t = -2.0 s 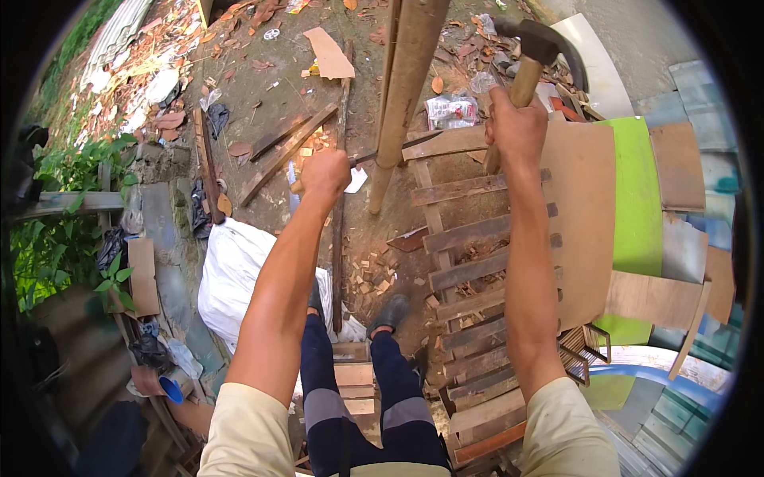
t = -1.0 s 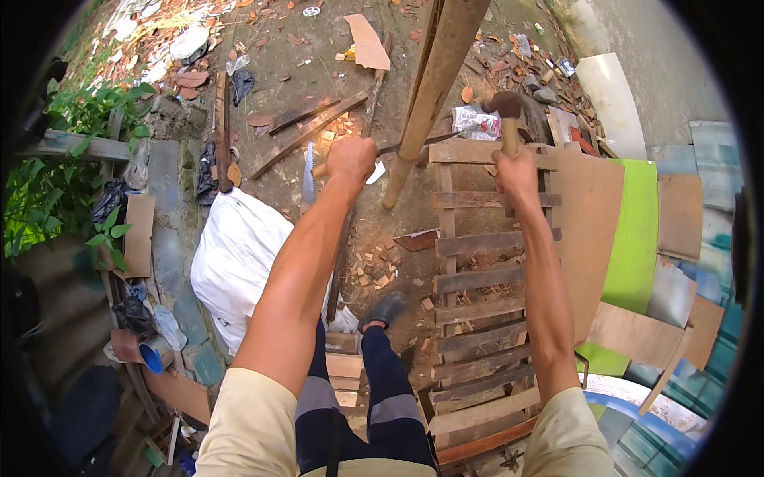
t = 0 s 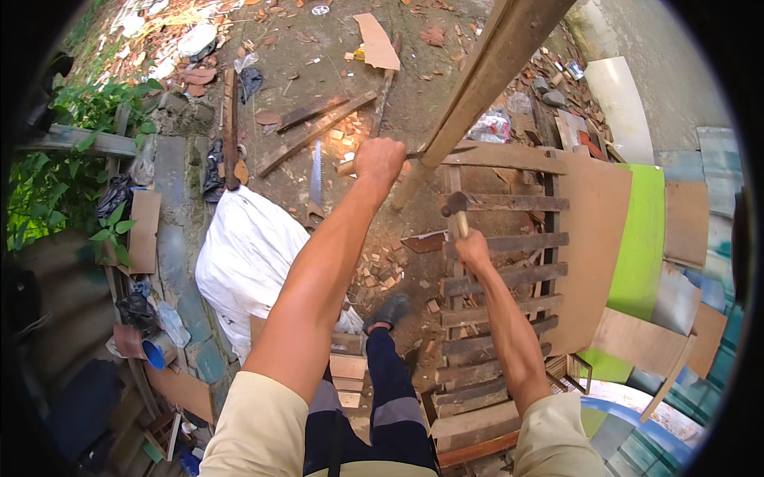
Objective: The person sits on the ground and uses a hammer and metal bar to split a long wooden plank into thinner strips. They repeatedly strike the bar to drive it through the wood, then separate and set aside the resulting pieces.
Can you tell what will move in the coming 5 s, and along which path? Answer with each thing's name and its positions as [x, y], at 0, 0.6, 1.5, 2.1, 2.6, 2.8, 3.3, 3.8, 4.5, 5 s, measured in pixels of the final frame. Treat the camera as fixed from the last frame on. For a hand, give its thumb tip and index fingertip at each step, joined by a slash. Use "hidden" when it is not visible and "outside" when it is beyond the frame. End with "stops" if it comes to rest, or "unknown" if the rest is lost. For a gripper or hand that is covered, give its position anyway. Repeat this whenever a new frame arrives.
claw hammer with wooden handle: [458, 218] [482, 198] [540, 176] [469, 186] [469, 189] [451, 192] [433, 240] [382, 256] [382, 307] [382, 307]
machete-like metal blade: [413, 154] [413, 149] [437, 166] [433, 174] [426, 172] [420, 178] [417, 156] [391, 168] [378, 219] [417, 229]
long split wooden pole: [472, 95] [449, 98] [522, 125] [521, 137] [499, 127] [489, 132] [441, 141] [411, 151] [391, 170] [428, 191]
left hand: [389, 156]/[389, 158] [382, 151]/[381, 152] [414, 174]/[411, 176] [415, 177]/[413, 180] [400, 178]/[399, 182] [403, 185]/[398, 188] [396, 175]/[391, 172] [395, 184]/[387, 190] [388, 232]/[380, 238] [400, 228]/[391, 207]
right hand: [458, 238]/[458, 238] [474, 212]/[474, 217] [518, 194]/[521, 203] [460, 207]/[466, 209] [458, 206]/[461, 203] [447, 214]/[452, 213] [419, 251]/[422, 254] [378, 265]/[384, 266] [392, 234]/[394, 232] [409, 254]/[424, 251]

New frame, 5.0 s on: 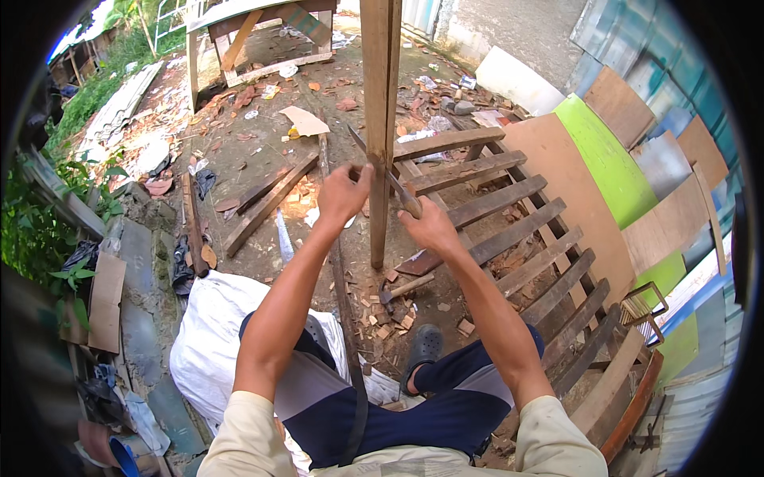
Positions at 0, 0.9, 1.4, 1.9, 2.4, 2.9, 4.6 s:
machete-like metal blade: [393, 181] [378, 204] [393, 223] [385, 264] [390, 255] [383, 216] [383, 272]
long split wooden pole: [380, 119] [361, 120] [375, 138] [376, 157] [383, 153] [366, 153] hidden
left hand: [373, 169]/[357, 169] [378, 75]/[354, 83] [399, 74]/[371, 82] [383, 61]/[372, 69] [378, 44]/[370, 53] [364, 46]/[358, 68] unknown
right hand: [399, 211]/[414, 210] [366, 245]/[378, 249] [381, 249]/[395, 254] [378, 281]/[385, 282] [382, 276]/[388, 284] [383, 246]/[389, 251] [378, 291]/[383, 298]

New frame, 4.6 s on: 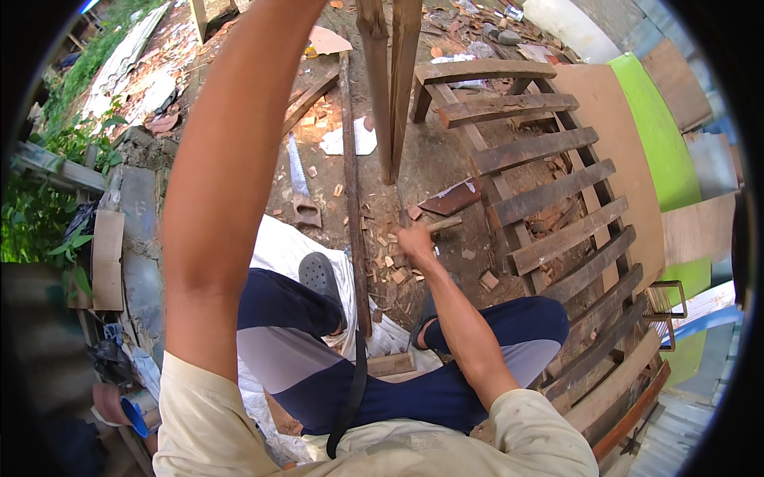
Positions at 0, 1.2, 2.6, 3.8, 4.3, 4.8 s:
machete-like metal blade: [402, 212] [382, 250] [385, 252] [399, 269] stops
long split wooden pole: hidden [344, 101] [348, 97] [349, 81] [356, 98] [362, 103]
right hand: [396, 231]/[400, 240] [375, 268]/[381, 274] [374, 266]/[383, 281] [354, 10]/[361, 25] [340, 16]/[362, 39] [397, 0]/[385, 33]

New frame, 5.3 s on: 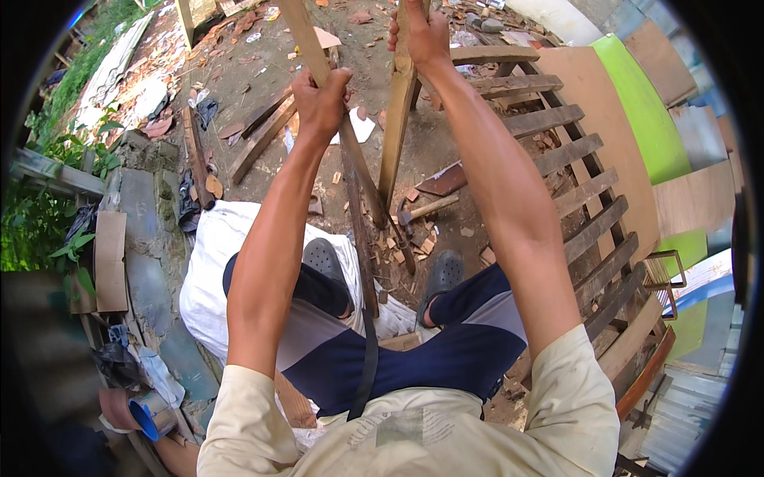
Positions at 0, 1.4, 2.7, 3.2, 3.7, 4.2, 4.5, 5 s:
long split wooden pole: [370, 95] [426, 83] [401, 64] [360, 114] [362, 150] [371, 171] [369, 182] [391, 181]
left hand: [346, 71]/[339, 72] [396, 63]/[388, 62] [393, 121]/[382, 120] [331, 113]/[336, 131] [356, 149]/[341, 156] [358, 150]/[360, 162] [362, 157]/[366, 165] [397, 164]/[391, 175]
right hand: outside/[398, 17] [496, 63]/[479, 62] [401, 157]/[413, 143] [388, 162]/[392, 160] [385, 182]/[401, 177] [390, 183]/[400, 189] [389, 193]/[391, 204] [407, 232]/[394, 251]

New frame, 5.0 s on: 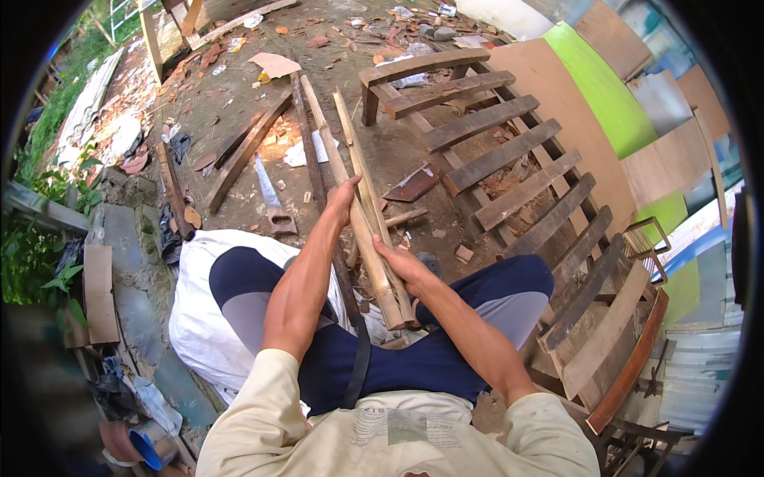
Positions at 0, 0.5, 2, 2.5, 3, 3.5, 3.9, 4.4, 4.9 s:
claw hammer with wooden handle: [403, 218] [403, 218] [403, 218] [403, 218] [393, 222] [395, 243] [443, 245] [491, 296] [498, 381]
long split wooden pole: [356, 191] [358, 190] [354, 192] [351, 190] [339, 197] [362, 192] [388, 177] [414, 200] [442, 244]
left hand: [360, 175]/[357, 187] [356, 165]/[359, 178] [364, 225]/[371, 243] [353, 226]/[369, 241] [347, 254]/[345, 278] [373, 245]/[376, 265] [400, 200]/[410, 215] [447, 233]/[438, 252] [483, 283]/[463, 302]
right hand: [375, 235]/[367, 256] [371, 223]/[383, 236] [380, 239]/[383, 253] [373, 242]/[378, 259] [394, 240]/[397, 224] [402, 261]/[403, 259] [437, 259]/[444, 260] [477, 287]/[478, 301] [501, 375]/[499, 376]

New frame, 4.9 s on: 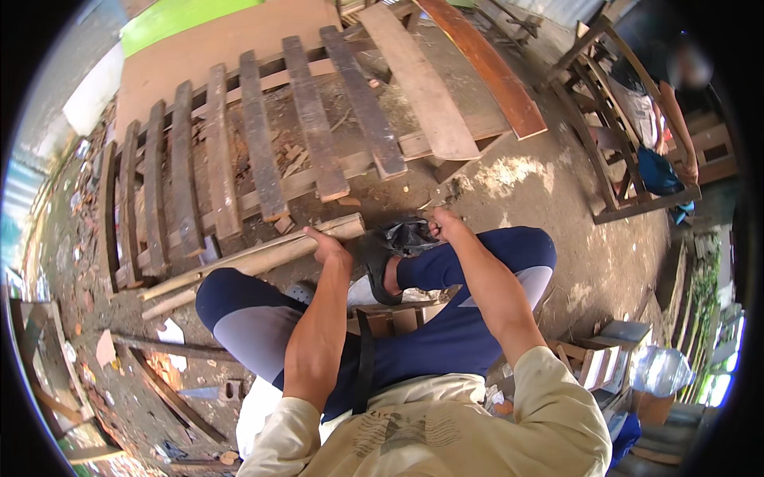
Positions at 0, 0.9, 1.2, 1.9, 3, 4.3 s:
claw hammer with wooden handle: [427, 225] [453, 221] stops
long split wooden pole: [257, 262] [261, 252] [240, 272] [216, 312] [223, 322] [207, 345]
left hand: [305, 227]/[327, 244] [312, 215]/[332, 222] [294, 239]/[314, 245] [264, 298]/[280, 295] [245, 322]/[263, 305] [220, 348]/[235, 331]
right hand: [428, 211]/[427, 214] [363, 190]/[356, 210] [325, 230]/[347, 225] [256, 293]/[289, 284] [255, 320]/[271, 320] [232, 348]/[259, 351]

